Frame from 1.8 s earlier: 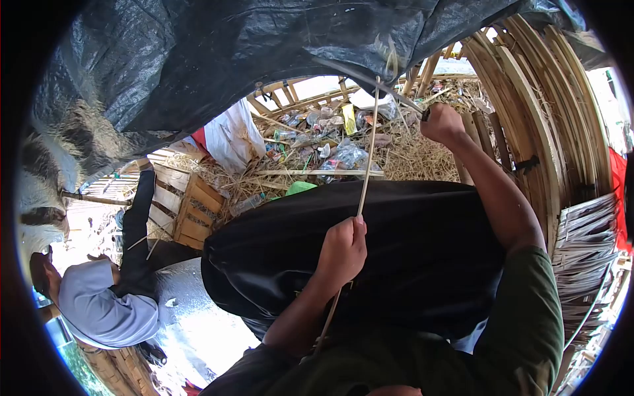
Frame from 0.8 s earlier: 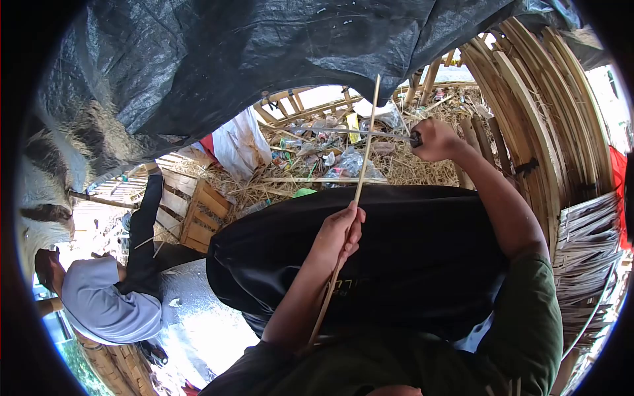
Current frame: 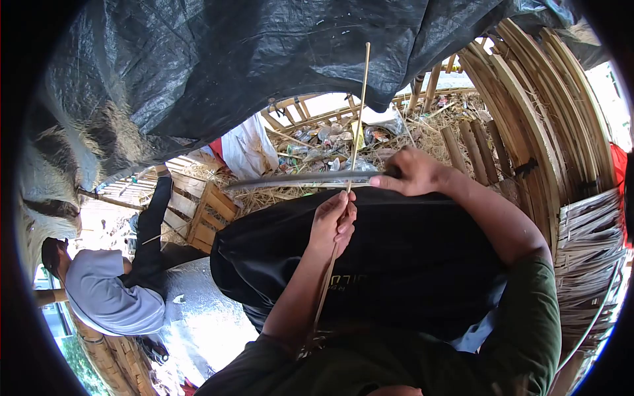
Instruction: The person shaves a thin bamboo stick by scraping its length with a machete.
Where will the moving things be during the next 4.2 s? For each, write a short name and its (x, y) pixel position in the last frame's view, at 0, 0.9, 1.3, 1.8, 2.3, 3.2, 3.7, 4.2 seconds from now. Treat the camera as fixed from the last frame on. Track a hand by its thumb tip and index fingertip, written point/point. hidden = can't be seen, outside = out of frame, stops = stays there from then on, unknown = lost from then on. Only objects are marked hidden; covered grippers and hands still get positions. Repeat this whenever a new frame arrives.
machete: (322, 179) (325, 165) (323, 183) (336, 157) (331, 156) (322, 173) (323, 182) (335, 147)
left hand: (339, 194)/(351, 198) (345, 192)/(353, 198) (354, 198)/(361, 205) (353, 192)/(360, 198) (355, 193)/(362, 199) (353, 192)/(360, 198) (352, 196)/(360, 203) (351, 199)/(358, 206)
right hand: (375, 187)/(400, 178) (369, 169)/(398, 156) (370, 184)/(396, 168) (376, 158)/(404, 150) (373, 165)/(401, 153) (363, 173)/(393, 160) (367, 173)/(391, 155) (373, 153)/(403, 144)

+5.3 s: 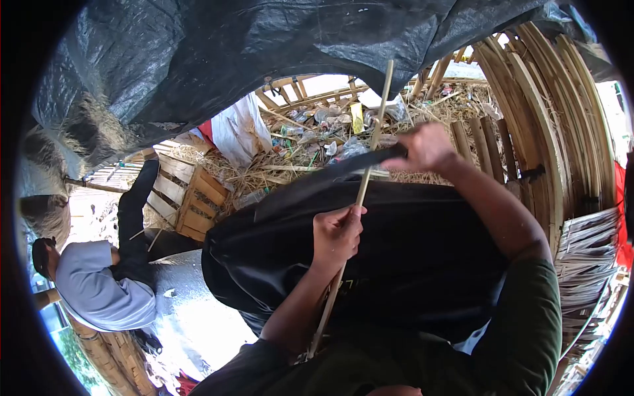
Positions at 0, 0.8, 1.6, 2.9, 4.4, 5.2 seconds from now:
thin bamboo stick: (359, 203) (366, 209) (372, 208) (366, 207) (383, 209) (373, 209)
machete: (337, 171) (365, 125) (385, 82) (360, 134) (402, 93) (379, 92)
left hand: (360, 208)/(368, 215) (366, 213)/(373, 219) (371, 215)/(378, 223) (368, 216)/(375, 221) (377, 228)/(383, 236) (372, 219)/(379, 230)
right hand: (385, 167)/(408, 145) (407, 133)/(430, 124) (419, 107)/(445, 103) (411, 134)/(433, 123) (434, 112)/(453, 99) (412, 123)/(436, 127)

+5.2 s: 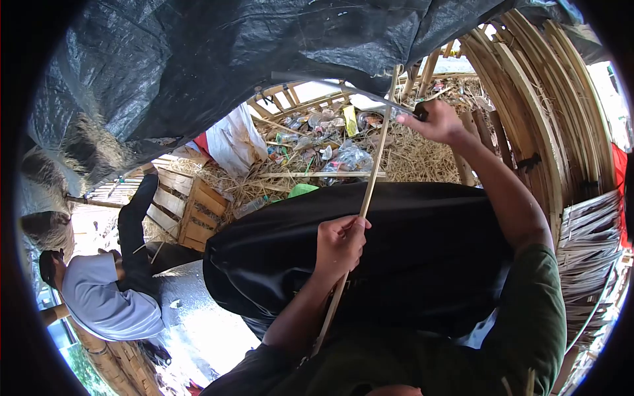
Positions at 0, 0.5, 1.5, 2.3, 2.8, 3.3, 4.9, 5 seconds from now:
thin bamboo stick: (364, 210) (364, 226) (339, 220) (339, 222) (357, 228) (344, 223) (377, 234) (377, 242)
machete: (365, 94) (364, 93) (365, 80) (389, 101) (419, 80) (426, 142) (457, 96) (434, 103)
left hand: (364, 220)/(371, 231) (359, 200)/(376, 223) (349, 195)/(350, 217) (346, 199)/(349, 222) (370, 206)/(368, 227) (353, 196)/(355, 216) (390, 215)/(388, 230) (392, 217)/(391, 230)
right hand: (398, 122)/(424, 124) (376, 152)/(390, 160) (427, 108)/(436, 101) (426, 131)/(432, 126) (413, 106)/(405, 127) (403, 166)/(391, 188) (435, 101)/(434, 118) (417, 116)/(418, 131)

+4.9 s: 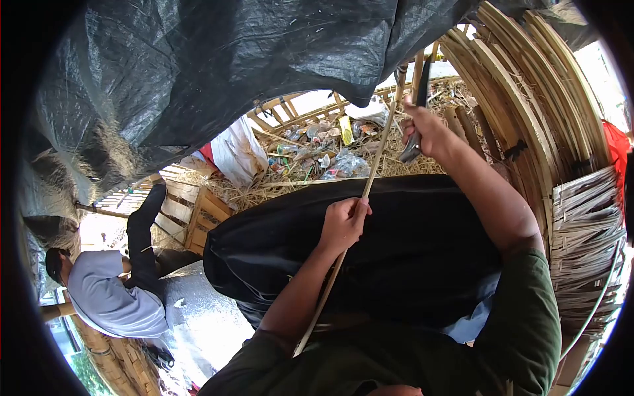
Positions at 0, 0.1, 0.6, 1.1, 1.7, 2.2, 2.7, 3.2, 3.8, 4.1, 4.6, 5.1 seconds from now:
thin bamboo stick: (357, 218) (358, 225) (353, 232) (354, 229) (356, 227) (351, 207) (343, 211) stops
machete: (423, 89) (400, 97) (400, 103) (400, 99) (401, 93) (431, 102) (332, 145) (319, 147) (319, 164) (321, 160) (328, 139) (361, 97)
left hand: (367, 199)/(368, 215) (369, 201)/(370, 214) outside/(355, 295) unknown
right hand: (403, 96)/(405, 112) (386, 110)/(389, 124) (381, 135)/(386, 134) unknown

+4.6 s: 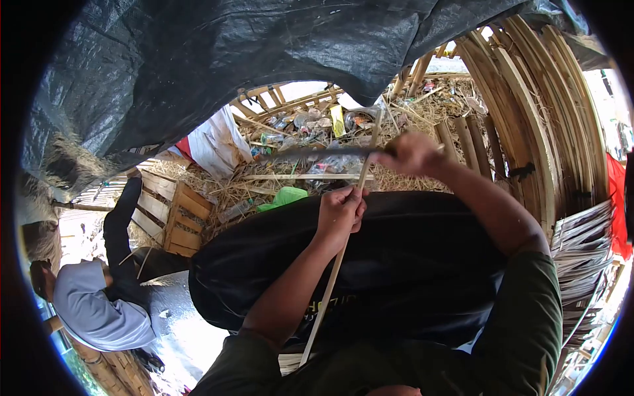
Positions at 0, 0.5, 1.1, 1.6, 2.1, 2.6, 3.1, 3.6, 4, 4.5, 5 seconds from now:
thin bamboo stick: (346, 241) (349, 242) (317, 227) (360, 248) (371, 295) (463, 269) (501, 221) (472, 257) (419, 261) (432, 279) (448, 312)
machete: (332, 151) (373, 100) (402, 103) (379, 108) (499, 73) (615, 198) hidden (580, 257) (577, 262) (561, 266) (565, 276)
left hand: (362, 190)/(370, 198) (360, 193)/(368, 202) (325, 179)/(331, 183) (365, 233)/(366, 238) (331, 348)/(323, 343) (457, 321)/(480, 293) (522, 234)/(545, 218) (527, 286)/(535, 281) (517, 336)/(540, 338) (319, 233)/(316, 215) (356, 322)/(336, 285)
right hand: (375, 160)/(404, 161) (393, 135)/(420, 146) (424, 128)/(448, 152) (396, 162)/(402, 176) (484, 134)/(475, 143) (596, 203)/(591, 209) (593, 287)/(591, 276) (556, 298)/(561, 286) (542, 306)/(544, 306) (535, 305)/(538, 306) (546, 311)/(553, 307)

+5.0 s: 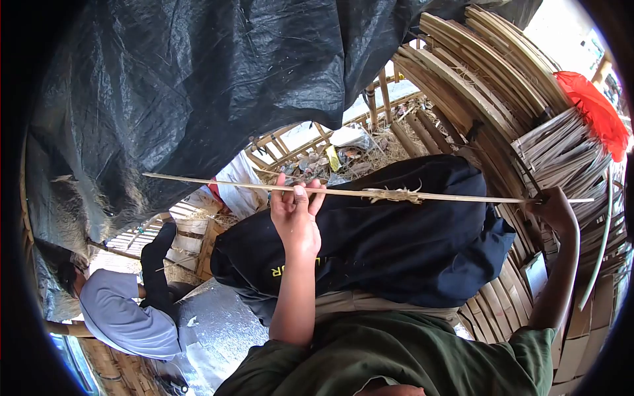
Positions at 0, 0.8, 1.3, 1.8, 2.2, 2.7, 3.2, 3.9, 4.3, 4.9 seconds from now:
thin bamboo stick: (376, 194) (379, 193) (370, 188) (377, 181) (383, 203) (331, 224) (316, 153) (337, 158) (389, 130) (331, 1)
machete: (525, 166) (459, 150) (479, 116) (433, 157) (463, 138) (520, 114) (526, 81) (496, 75) (549, 66) (508, 15)
left hand: (298, 185)/(290, 176) (326, 171)/(317, 168) (365, 181)/(354, 174) (386, 179)/(374, 153) (391, 201)/(375, 174) (248, 210)/(238, 190) (210, 195)/(205, 184) (266, 160)/(269, 159) (301, 145)/(304, 124) (149, 12)/(138, 7)
right hand: (528, 208)/(537, 203) (499, 215)/(500, 198) (494, 180)/(513, 185) (478, 209)/(490, 210) (508, 233)/(515, 218) (534, 206)/(531, 225) (509, 167)/(537, 114) (501, 139)/(507, 129) (557, 136)/(562, 136) (527, 74)/(532, 78)

